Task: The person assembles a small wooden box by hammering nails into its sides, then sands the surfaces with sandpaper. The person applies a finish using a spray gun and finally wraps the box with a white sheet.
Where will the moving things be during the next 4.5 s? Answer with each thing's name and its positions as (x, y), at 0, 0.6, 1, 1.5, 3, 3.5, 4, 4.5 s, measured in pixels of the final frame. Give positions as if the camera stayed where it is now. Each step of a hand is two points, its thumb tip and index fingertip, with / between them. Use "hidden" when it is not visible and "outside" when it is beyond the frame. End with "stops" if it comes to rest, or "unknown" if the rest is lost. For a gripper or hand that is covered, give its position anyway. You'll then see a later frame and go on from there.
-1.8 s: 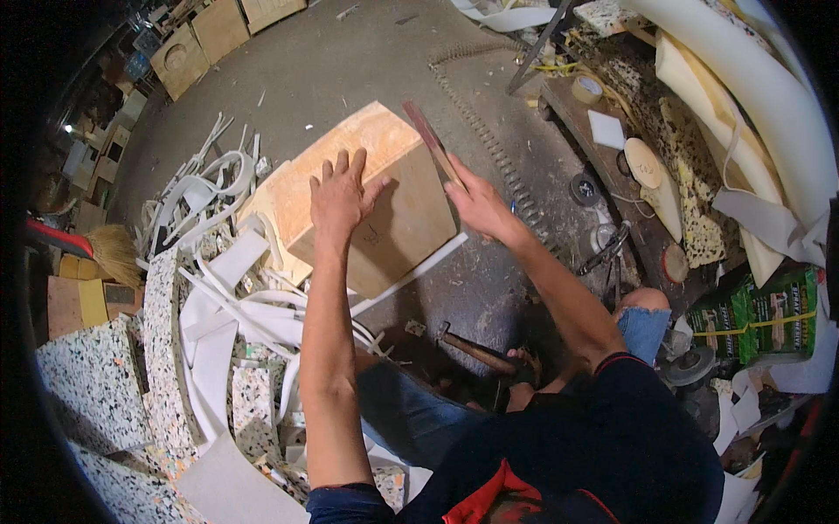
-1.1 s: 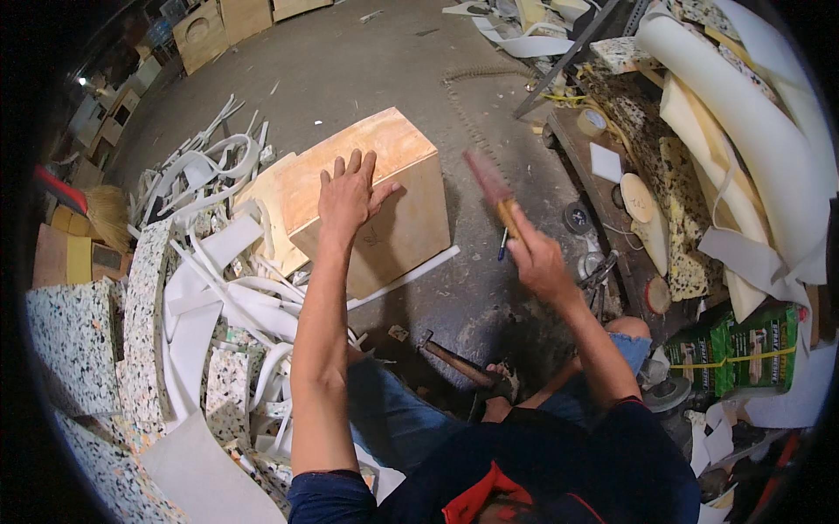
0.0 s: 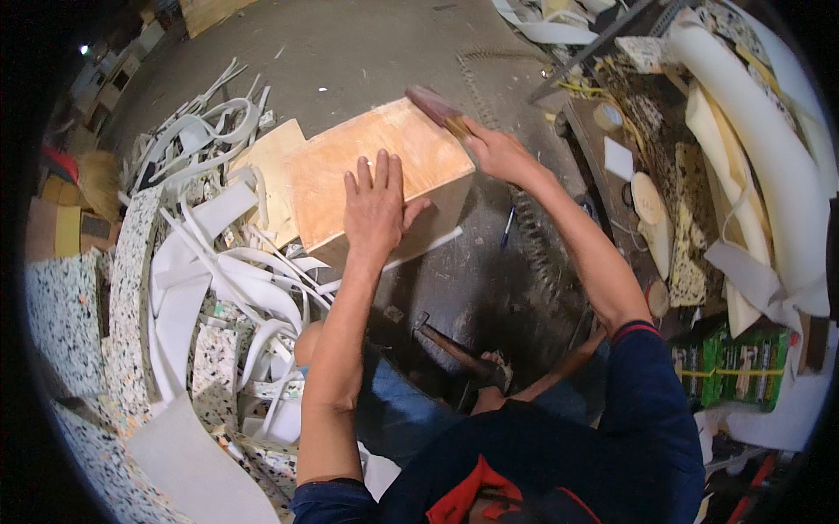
plywood box: (380, 181) (385, 188) (379, 183) (372, 179) (315, 204) (324, 206) (319, 205) (374, 220)
wooden sanding paddle with reddish sandpaper: (452, 121) (507, 207) (480, 246) (494, 287) (455, 228) (429, 191) (448, 193) (484, 318)
left hand: (423, 201)/(389, 157) (420, 207)/(385, 162) (426, 203)/(390, 156) (418, 189)/(390, 141) (268, 247)/(240, 220) (297, 219)/(251, 203) (305, 219)/(256, 202) (453, 278)/(419, 218)
right hand: (469, 122)/(461, 103) (517, 220)/(509, 199) (483, 244)/(476, 260) (494, 306)/(508, 302) (458, 230)/(452, 223) (435, 194)/(428, 202) (461, 209)/(455, 204) (516, 212)/(522, 196)

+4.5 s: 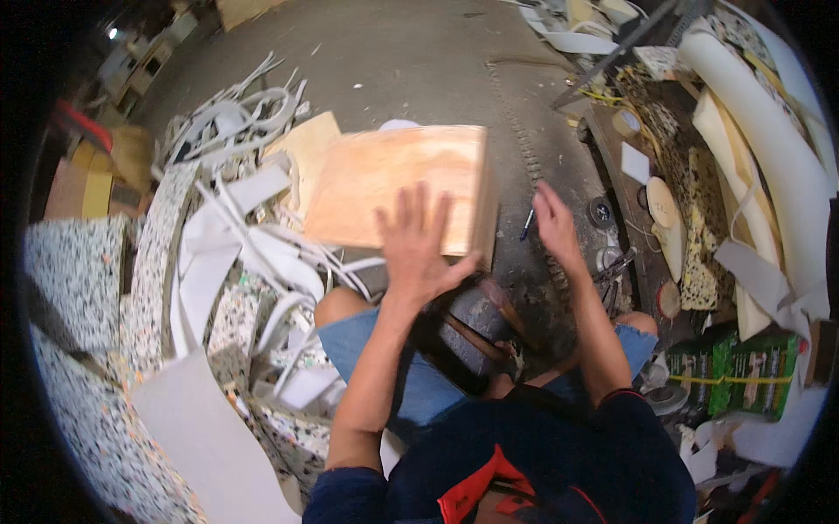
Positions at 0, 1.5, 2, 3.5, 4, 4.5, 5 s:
plywood box: (404, 194) (440, 137) (440, 134) (432, 145) (451, 156) (457, 158) (455, 174)
long white foam strip: hidden (417, 256) (411, 253) (216, 249) stops
left hand: (472, 253)/(444, 194) (382, 274)/(391, 254) (377, 259)/(383, 251) (389, 166)/(393, 177) (383, 169)/(388, 173) (385, 164)/(391, 177) (418, 169)/(381, 174)
right hand: (534, 202)/(541, 189) (486, 121)/(485, 129) (483, 121)/(489, 132) (480, 155)/(482, 174) (475, 202)/(491, 202) (502, 233)/(512, 215) (501, 324)/(508, 313)

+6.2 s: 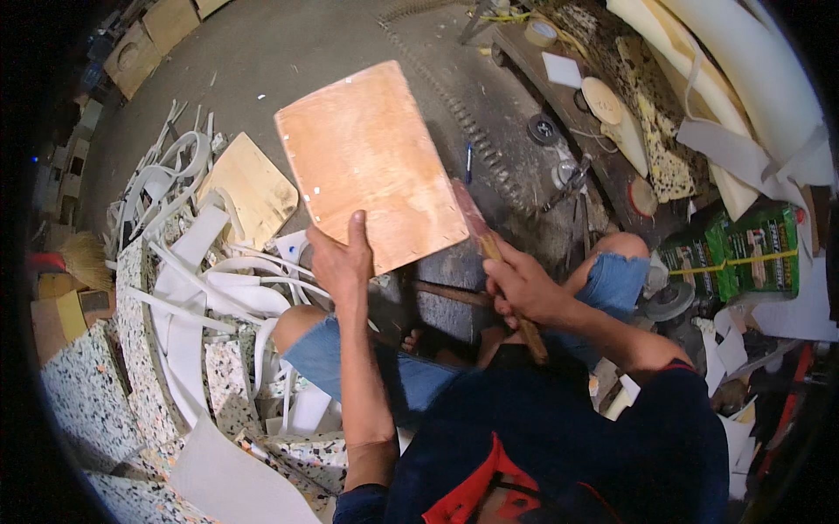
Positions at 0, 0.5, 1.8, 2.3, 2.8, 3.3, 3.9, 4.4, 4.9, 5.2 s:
plywood box: (371, 168) (368, 160) (357, 148) (359, 143) (359, 124) (349, 131) stops
wooden sanding paddle with reddish sandpaper: (496, 262) (490, 237) (495, 259) (511, 249) stops
metal spray gun with canister: (566, 181) (566, 181) (566, 181) (566, 181) (560, 175) (470, 180) (406, 206) (410, 198) (423, 178) (439, 141)
left hand: (356, 217)/(321, 230) (356, 207)/(327, 224) (322, 163)/(294, 183) (326, 184)/(296, 192) (310, 150)/(300, 145) (288, 231)/(297, 235) (297, 246)/(294, 249) (301, 241)/(296, 245) (310, 238)/(300, 243) (320, 238)/(307, 242)
right hand: (480, 257)/(467, 241) (476, 226)/(463, 206) (484, 264)/(489, 242) (546, 195)/(580, 190) (569, 180)/(574, 182) (509, 193)/(496, 185) (436, 198)/(443, 201) (442, 188)/(452, 195) (454, 164)/(459, 176) (450, 117)/(465, 132)

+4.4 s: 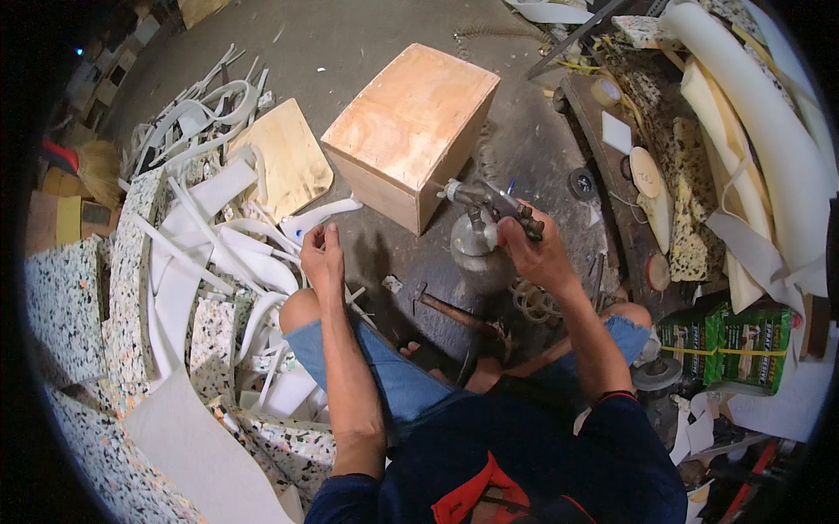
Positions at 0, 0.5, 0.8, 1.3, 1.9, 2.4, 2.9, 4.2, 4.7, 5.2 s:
plywood box: (410, 134) (410, 134) (410, 134) (410, 134) (410, 134) (405, 141) (443, 150) (442, 184) (454, 176) (445, 176)
metal spray gun with canister: (481, 224) (498, 210) (515, 178) (481, 211) (434, 178) (482, 158) (556, 175) (600, 289) (605, 251) (589, 264)
left hand: (330, 226)/(322, 228) (340, 225)/(327, 226) (349, 228)/(333, 227) (368, 240)/(356, 240) (368, 234)/(353, 227) (373, 190)/(346, 170) (417, 226)/(391, 221) (333, 191)/(344, 211) (353, 203)/(358, 223) (344, 210)/(353, 204)
right hand: (498, 220)/(500, 228) (516, 201)/(512, 212) (521, 154)/(527, 172) (506, 170)/(512, 202) (448, 130)/(467, 164) (487, 110)/(503, 147) (576, 137)/(570, 161) (613, 276)/(604, 285) (607, 208)/(610, 234) (610, 230)/(595, 249)

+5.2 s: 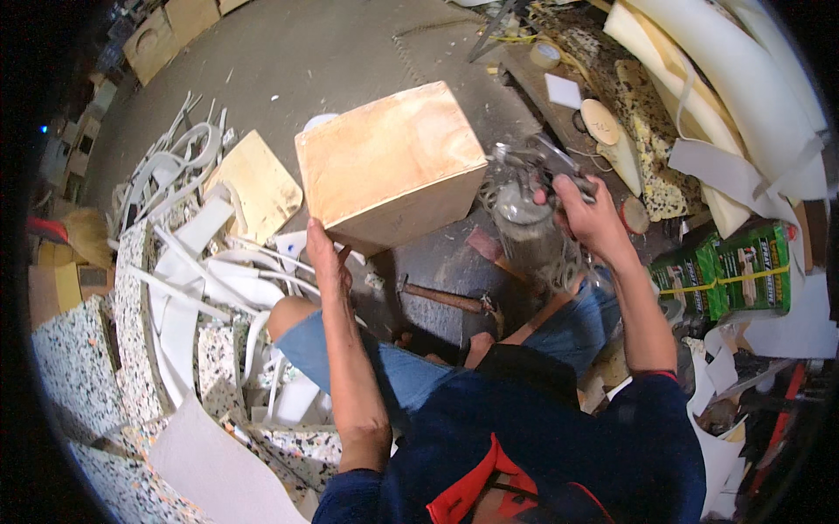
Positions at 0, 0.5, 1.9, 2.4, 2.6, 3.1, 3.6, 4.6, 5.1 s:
plywood box: (389, 165) (388, 173) (315, 197) (319, 198) (328, 200) (337, 199) (342, 197) (332, 193) (328, 194)
metal spray gun with canister: (527, 207) (460, 262) (411, 245) (439, 246) (439, 251) (477, 259) (482, 261) (450, 210) (452, 183)
left hand: (309, 218)/(319, 212) (313, 220)/(327, 215) (249, 295)/(263, 278) (248, 294)/(261, 275) (246, 292)/(261, 275) (242, 288)/(255, 271) (243, 283)/(258, 266) (248, 275)/(265, 257) (249, 275)/(265, 256)
right hand: (551, 175)/(545, 198) (473, 250)/(482, 270) (448, 201)/(426, 235) (475, 206)/(451, 230) (473, 224)/(455, 244) (494, 225)/(487, 249) (490, 227)/(488, 249) (461, 207)/(470, 208) (456, 162)/(468, 185)

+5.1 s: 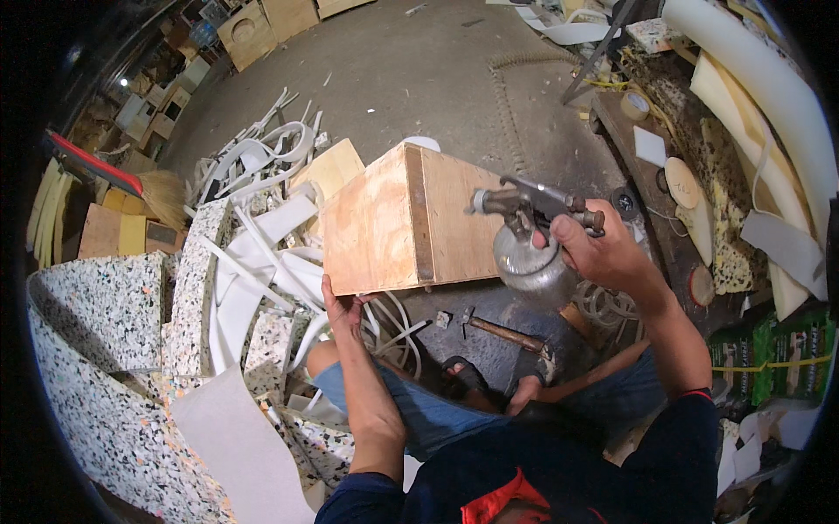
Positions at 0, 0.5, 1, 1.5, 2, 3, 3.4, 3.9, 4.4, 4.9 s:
metal spray gun with canister: (531, 238) (528, 221) (553, 235) (564, 247) (583, 275) (565, 265) (555, 258) (540, 254) (537, 272) (556, 276)
right hand: (537, 220)/(546, 241) (557, 148)/(541, 192) (580, 171)/(565, 208) (576, 194)/(573, 224) (573, 241)/(582, 257) (578, 248)/(577, 259) (574, 233)/(568, 249) (563, 237)/(562, 261) (558, 259)/(562, 278) (573, 258)/(570, 281)

